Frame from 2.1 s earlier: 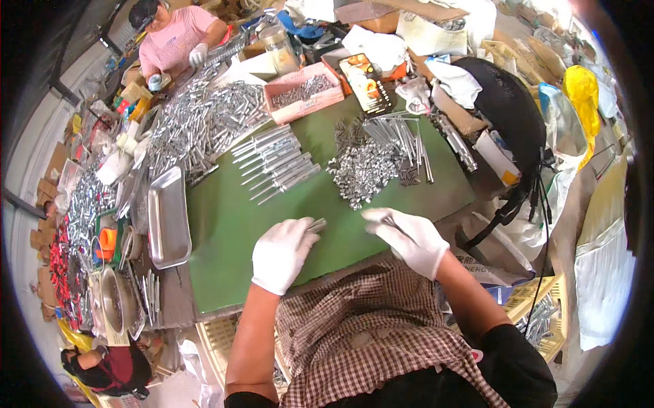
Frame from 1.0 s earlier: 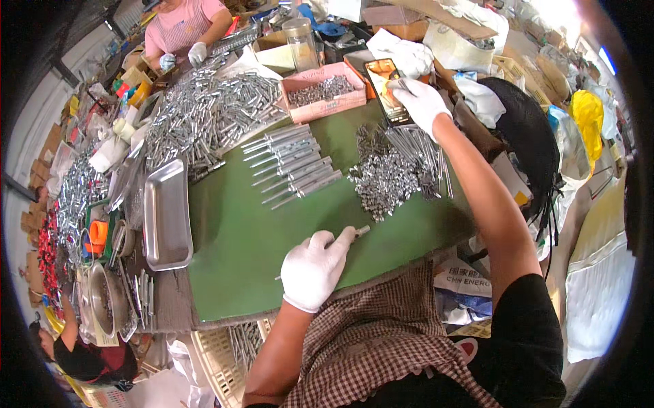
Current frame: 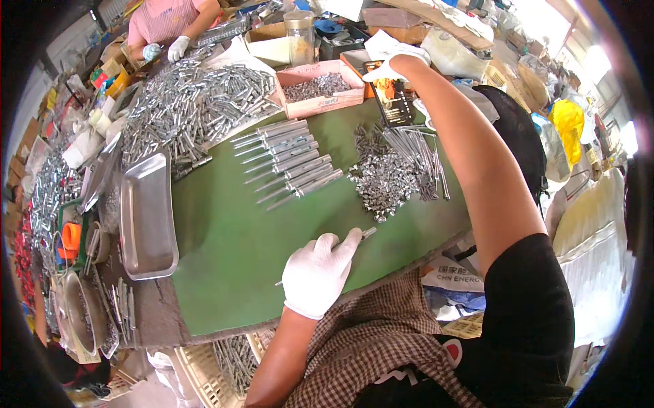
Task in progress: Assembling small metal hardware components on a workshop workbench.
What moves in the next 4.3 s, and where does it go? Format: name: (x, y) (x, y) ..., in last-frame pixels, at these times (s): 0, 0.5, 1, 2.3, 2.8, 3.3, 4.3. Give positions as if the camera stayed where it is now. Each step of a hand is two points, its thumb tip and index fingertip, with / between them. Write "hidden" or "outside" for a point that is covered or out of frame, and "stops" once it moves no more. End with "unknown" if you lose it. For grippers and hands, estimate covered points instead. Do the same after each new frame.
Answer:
thin metal hand tool: hidden hidden hidden hidden hidden (420, 164) (396, 221)
right hand: (364, 81)/(381, 57) (362, 83)/(381, 58) (365, 81)/(381, 58) (365, 78)/(383, 59) (421, 130)/(421, 124) (407, 165)/(405, 163) (380, 231)/(386, 224)

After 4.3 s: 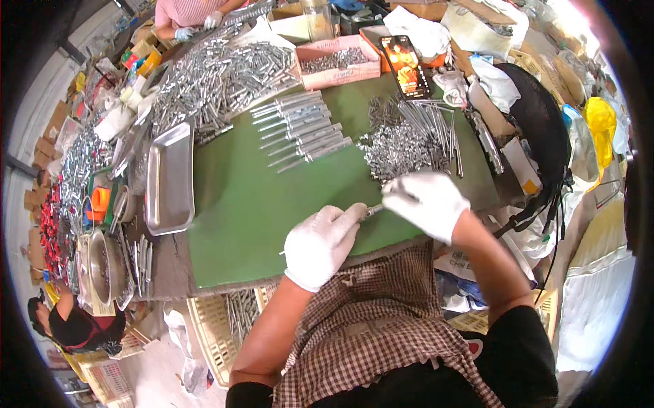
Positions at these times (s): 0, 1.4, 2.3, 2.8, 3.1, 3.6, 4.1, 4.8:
metal tube and rod assembly: (342, 224) (354, 229) (368, 237) stops
thin metal hand tool: (405, 194) (406, 154) (418, 223) (426, 178) (431, 183) (418, 224) (424, 198) (439, 208)
left hand: (351, 225)/(359, 210) (371, 226)/(376, 214) (386, 231)/(390, 218) (386, 232)/(391, 221) (386, 232)/(391, 221) (385, 234)/(389, 222) (381, 235)/(392, 218) (391, 226)/(387, 225)
right hand: (385, 202)/(395, 197) (400, 155)/(398, 151) (406, 221)/(406, 212) (417, 180)/(421, 175) (422, 185)/(426, 178) (409, 224)/(410, 217) (410, 207)/(404, 202) (451, 180)/(434, 218)

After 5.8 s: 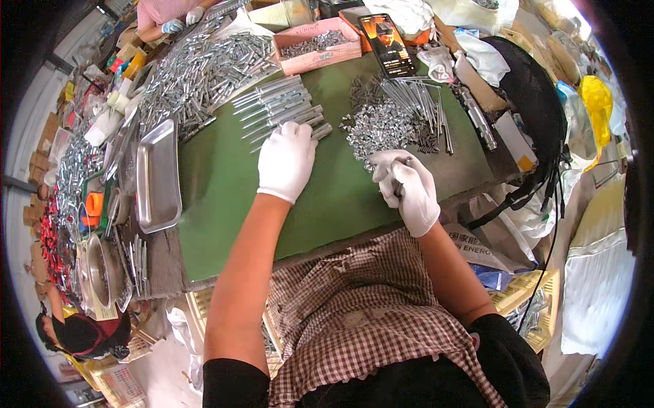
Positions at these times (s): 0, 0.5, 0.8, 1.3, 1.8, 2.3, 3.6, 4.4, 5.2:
metal tube and rod assembly: (305, 140) (332, 204) (337, 214) (337, 212) (340, 220) (337, 218) (337, 221) (337, 219) hidden
thin metal hand tool: (399, 184) (393, 177) (393, 180) (393, 178) (364, 140) (401, 189) (389, 201) (404, 173) (479, 86)
left hand: (310, 143)/(305, 136) (347, 211)/(348, 188) (346, 213)/(353, 195) (354, 210)/(360, 193) (357, 217)/(361, 203) (359, 212)/(363, 197) (357, 215)/(363, 200) (359, 216)/(364, 200) (207, 327)/(191, 318)
right hand: (397, 163)/(375, 155) (385, 174)/(369, 181) (376, 186)/(379, 193) (379, 186)/(381, 193) (361, 145)/(375, 137) (385, 196)/(387, 187) (379, 205)/(383, 198) (417, 147)/(397, 182) (465, 79)/(467, 79)

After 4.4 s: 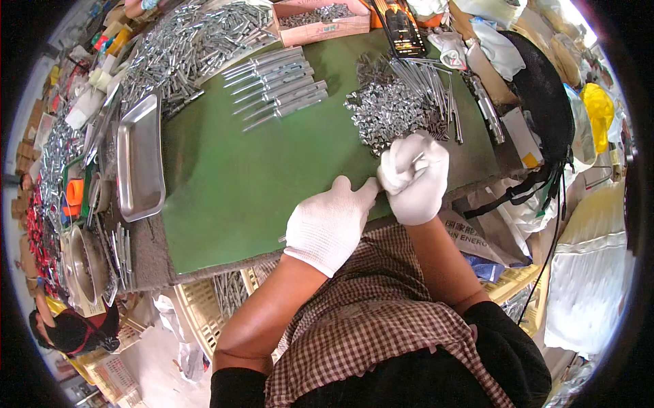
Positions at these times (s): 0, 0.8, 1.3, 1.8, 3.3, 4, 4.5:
stained white rag: (449, 49) (449, 49) (445, 33) (295, 139) (471, 167) (345, 174) (320, 192)
thin metal hand tool: (417, 162) (495, 78) hidden hidden hidden (390, 207) hidden
left hand: (362, 204)/(368, 187) (196, 320)/(179, 311) (218, 254)/(206, 236) (236, 217)/(230, 199) (251, 227)/(245, 211) (347, 214)/(331, 186) (321, 200)/(299, 185)
right hand: (433, 135)/(409, 171) (482, 69)/(482, 68) (440, 33)/(443, 25) (299, 151)/(297, 141) (473, 177)/(487, 157) (360, 210)/(362, 154) (336, 267)/(306, 234)

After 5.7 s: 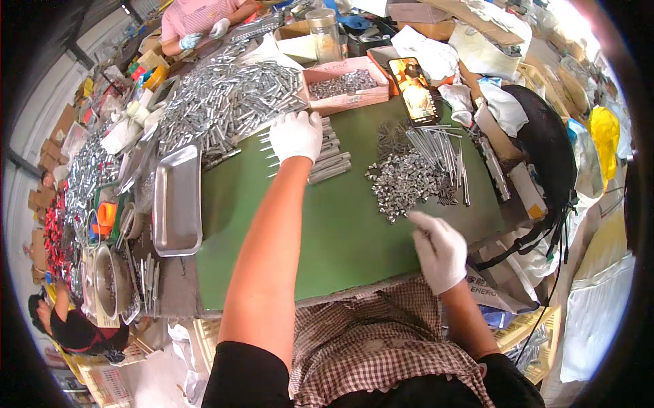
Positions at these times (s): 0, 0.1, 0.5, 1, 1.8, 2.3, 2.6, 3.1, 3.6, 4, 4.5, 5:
metal tube and rod assembly: (323, 175) (323, 175) (332, 204) (335, 214) (342, 220) (342, 222) (346, 227) (330, 254) (358, 262) (356, 263) (356, 266) (368, 272)
metal tube and rod assembly: (321, 170) (321, 170) (330, 198) (335, 209) stops
row of metal tube assemblies: (305, 143) (306, 142) (311, 169) (314, 175) stops
thin metal hand tool: hidden hidden hidden hidden (358, 249) (389, 261) (397, 261) (406, 249) (417, 243) (416, 243) (417, 241) (424, 155)
left hand: (315, 113)/(304, 118) (314, 114)/(305, 123) (321, 137)/(312, 146) (325, 143)/(314, 140) (341, 154)/(320, 131) (345, 225)/(344, 213) (355, 229)/(353, 217) (344, 259)/(345, 241) (370, 272)/(370, 238) (367, 271)/(369, 230) (366, 264)/(382, 251) (381, 268)/(391, 256)
right hand: (415, 233)/(413, 217) (396, 236)/(394, 221) (351, 213)/(356, 201) (349, 235)/(345, 217) (350, 247)/(349, 238) (378, 260)/(369, 248) (382, 260)/(374, 249) (391, 250)/(385, 233) (399, 248)/(400, 250) (398, 252)/(398, 244) (398, 250)/(399, 244) (420, 157)/(424, 152)

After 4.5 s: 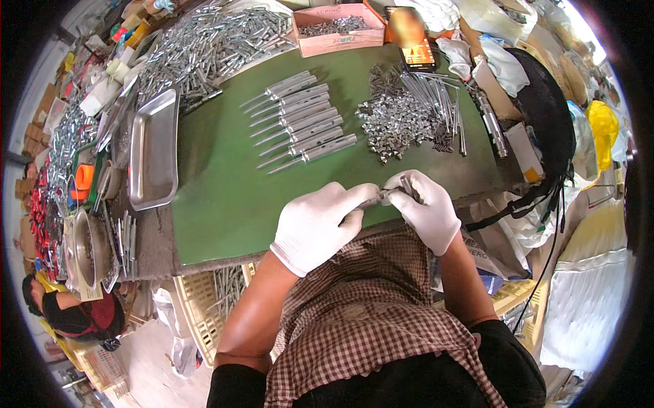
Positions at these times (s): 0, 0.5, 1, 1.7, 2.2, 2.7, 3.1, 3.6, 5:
metal tube and rod assembly: (342, 211) (356, 219) (353, 219) (349, 220) (354, 220) (354, 218) (352, 218) (350, 220) (256, 278)
thin metal hand tool: (409, 188) (417, 102) (414, 141) (405, 207) (429, 138) (418, 189) (408, 203) (398, 208) (428, 178)
left hand: (354, 210)/(371, 195) (370, 215)/(380, 202) (369, 215)/(375, 203) (372, 216)/(377, 200) (371, 216)/(378, 204) (373, 215)/(377, 203) (373, 216)/(376, 200) (370, 216)/(381, 199) (269, 266)/(262, 254)
right hand: (388, 197)/(389, 190) (412, 103)/(416, 99) (413, 136)/(408, 128) (393, 209)/(397, 201) (416, 137)/(430, 135) (407, 192)/(408, 185) (396, 204)/(400, 198) (399, 208)/(405, 200) (433, 156)/(416, 161)

